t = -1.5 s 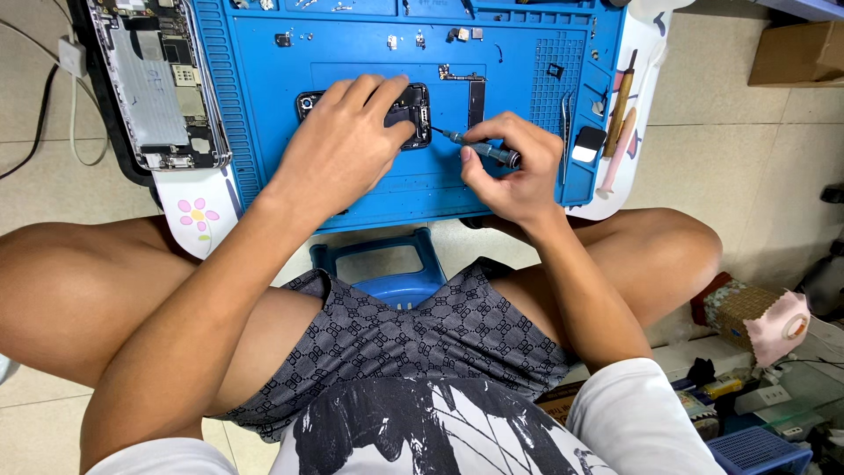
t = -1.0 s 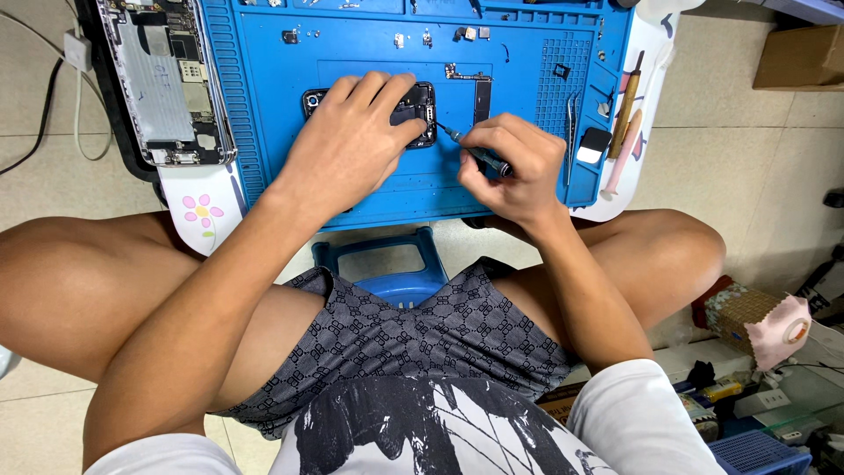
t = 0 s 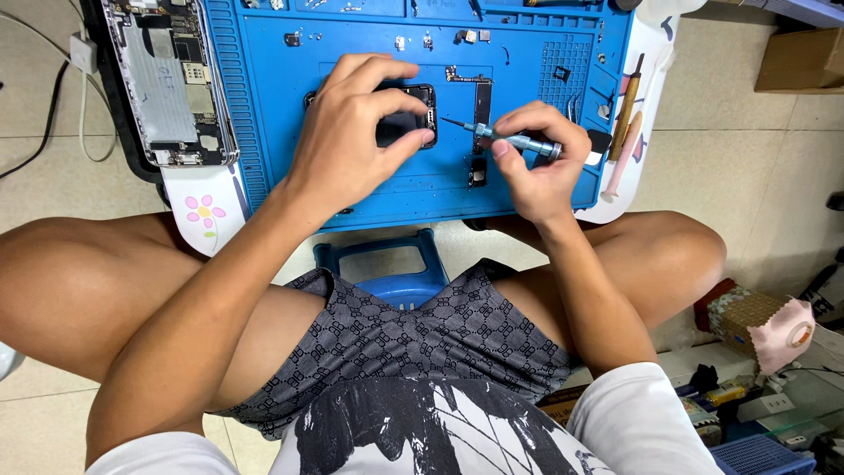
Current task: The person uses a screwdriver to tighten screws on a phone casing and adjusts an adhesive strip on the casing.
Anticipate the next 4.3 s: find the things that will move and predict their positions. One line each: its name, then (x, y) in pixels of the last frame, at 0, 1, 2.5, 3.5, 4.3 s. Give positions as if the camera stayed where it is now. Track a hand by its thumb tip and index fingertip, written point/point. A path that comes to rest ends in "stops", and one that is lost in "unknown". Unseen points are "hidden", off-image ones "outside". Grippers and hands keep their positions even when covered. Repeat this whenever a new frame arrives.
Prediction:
blue metal precision screwdriver: (508, 137) (521, 150) (524, 136) (534, 142) (529, 143)
left hand: (432, 134)/(426, 114) (459, 140)/(455, 136) (451, 142)/(451, 139) (461, 145)/(459, 140) (459, 145)/(456, 141)
right hand: (497, 137)/(500, 134) (515, 147)/(515, 142) (516, 126)/(542, 118) (525, 139)/(565, 129) (521, 139)/(557, 129)

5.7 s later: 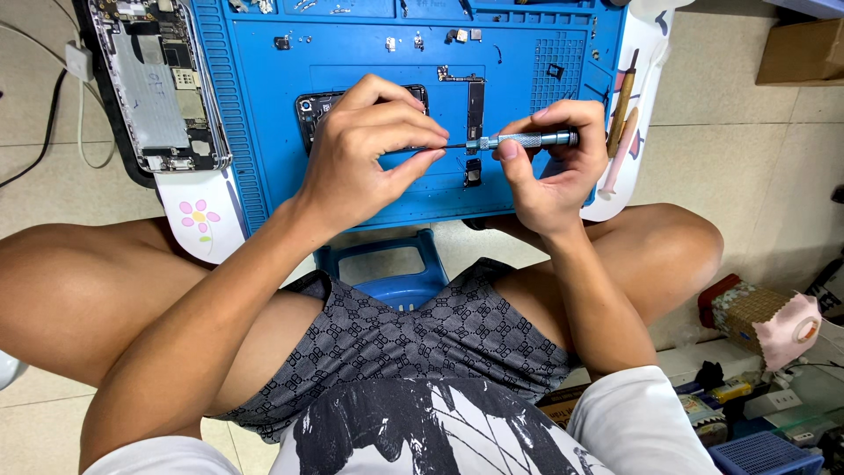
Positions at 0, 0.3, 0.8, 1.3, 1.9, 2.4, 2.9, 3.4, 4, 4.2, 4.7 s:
blue metal precision screwdriver: (517, 140) (518, 139) (502, 137) (474, 127) (467, 124) (469, 125) (498, 111) (501, 114) (505, 116) (506, 117) (502, 128)
left hand: (449, 143)/(446, 143) (450, 146)/(446, 140) (406, 142)/(416, 125) (402, 139)/(406, 127) (391, 131)/(409, 121) (391, 131)/(409, 121) (434, 135)/(430, 123) (439, 131)/(434, 127) (440, 134)/(434, 132) (440, 134)/(434, 132) (435, 133)/(428, 136)
right hand: (507, 134)/(541, 121) (510, 133)/(543, 120) (486, 135)/(514, 120) (461, 123)/(469, 113) (454, 119)/(460, 114) (455, 118)/(460, 115) (490, 105)/(524, 88) (496, 108)/(527, 91) (496, 113)/(528, 96) (496, 113)/(526, 95) (492, 123)/(525, 109)

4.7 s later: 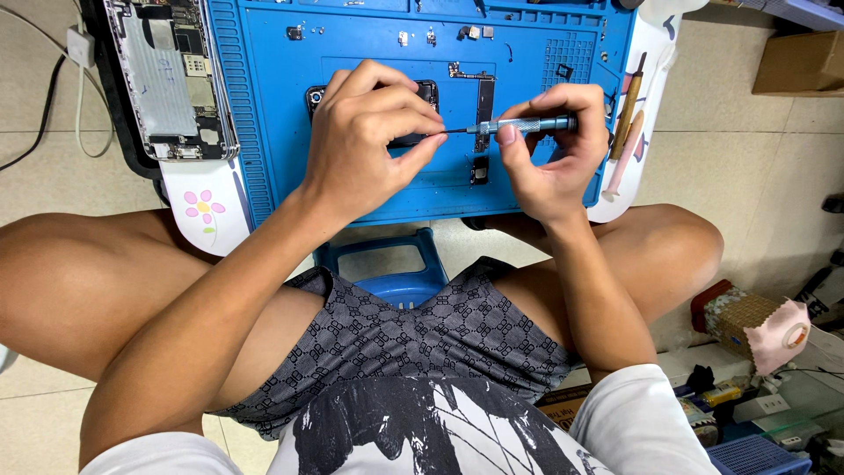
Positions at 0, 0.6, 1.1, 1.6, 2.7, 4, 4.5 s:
blue metal precision screwdriver: (516, 125) (516, 129) (515, 122) (489, 121) (485, 119) (465, 122) (467, 120)
left hand: (448, 129)/(441, 132) (446, 131)/(440, 132) (430, 134)/(430, 119) (419, 142)/(420, 121) stops
right hand: (507, 121)/(540, 108) (504, 122)/(534, 108) (503, 117)/(534, 102) (474, 116)/(488, 108) (465, 113)/(477, 107) (465, 116)/(458, 114) (460, 109)/(459, 111)

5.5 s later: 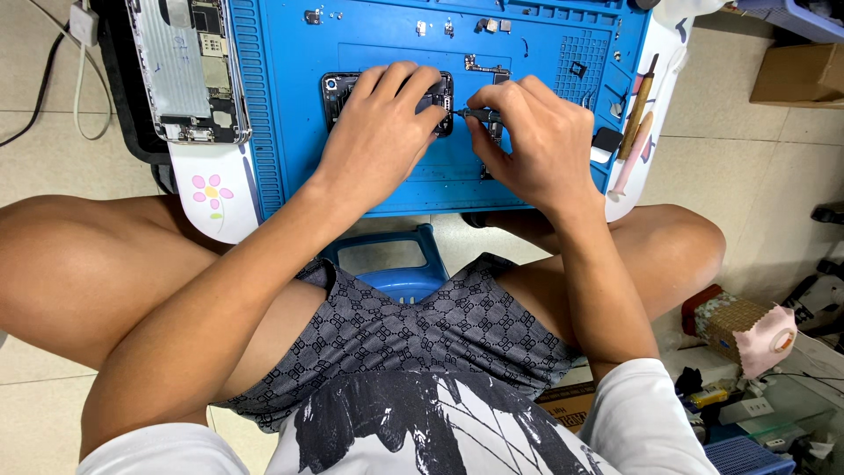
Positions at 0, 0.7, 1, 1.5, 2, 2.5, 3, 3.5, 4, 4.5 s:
right hand: (477, 106)/(479, 103) (477, 105)/(479, 102) (477, 104)/(480, 102) (481, 107)/(482, 109) (459, 101)/(501, 106) (492, 121)/(487, 118) (482, 112)/(493, 96) (474, 107)/(503, 106) (467, 101)/(506, 107) (461, 96)/(508, 108)

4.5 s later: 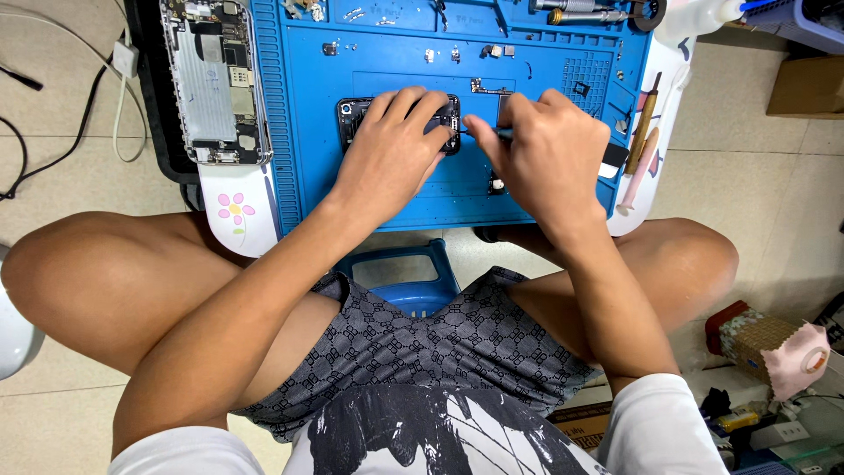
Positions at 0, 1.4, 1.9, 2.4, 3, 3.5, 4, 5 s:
blue metal precision screwdriver: (504, 133) (498, 138) (489, 136) (495, 138) (492, 142) (490, 142) (486, 139) (494, 138)
right hand: (467, 117)/(512, 128) (473, 129)/(490, 113) (466, 140)/(488, 101) (474, 134)/(496, 123) (464, 118)/(509, 151) (461, 121)/(504, 141) (462, 136)/(486, 107) (467, 125)/(504, 139)

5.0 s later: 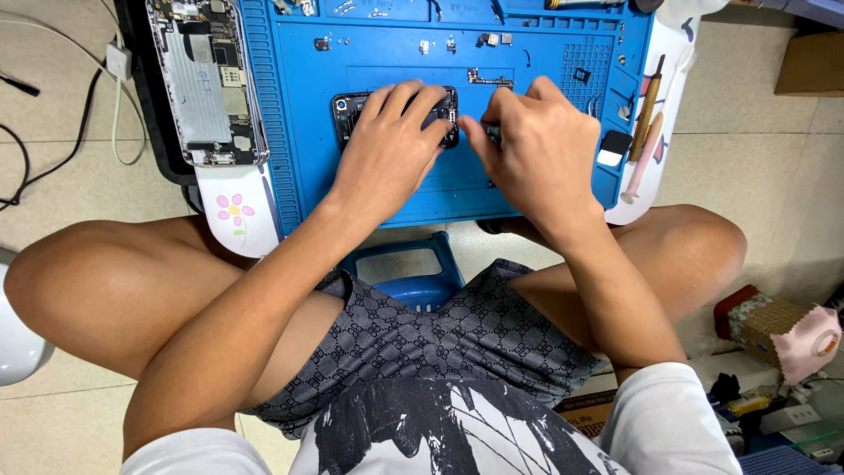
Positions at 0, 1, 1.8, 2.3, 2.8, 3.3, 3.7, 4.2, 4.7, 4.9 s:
blue metal precision screwdriver: (492, 129) (498, 128) (502, 92) (513, 65) (495, 66) (502, 88) (511, 127) (501, 121) hidden hidden
left hand: (435, 144)/(443, 121) (434, 150)/(438, 121) (429, 149)/(428, 122) (435, 139)/(432, 113) (433, 139)/(432, 113) (420, 146)/(429, 119) (415, 134)/(438, 119) (426, 145)/(439, 122) stops
right hand: (464, 117)/(503, 129) (463, 102)/(511, 128) (483, 79)/(491, 48) (502, 65)/(525, 20) (479, 67)/(515, 30) (491, 91)/(522, 67) (481, 117)/(508, 118) (480, 121)/(483, 93) (497, 110)/(476, 125) (486, 114)/(477, 135)

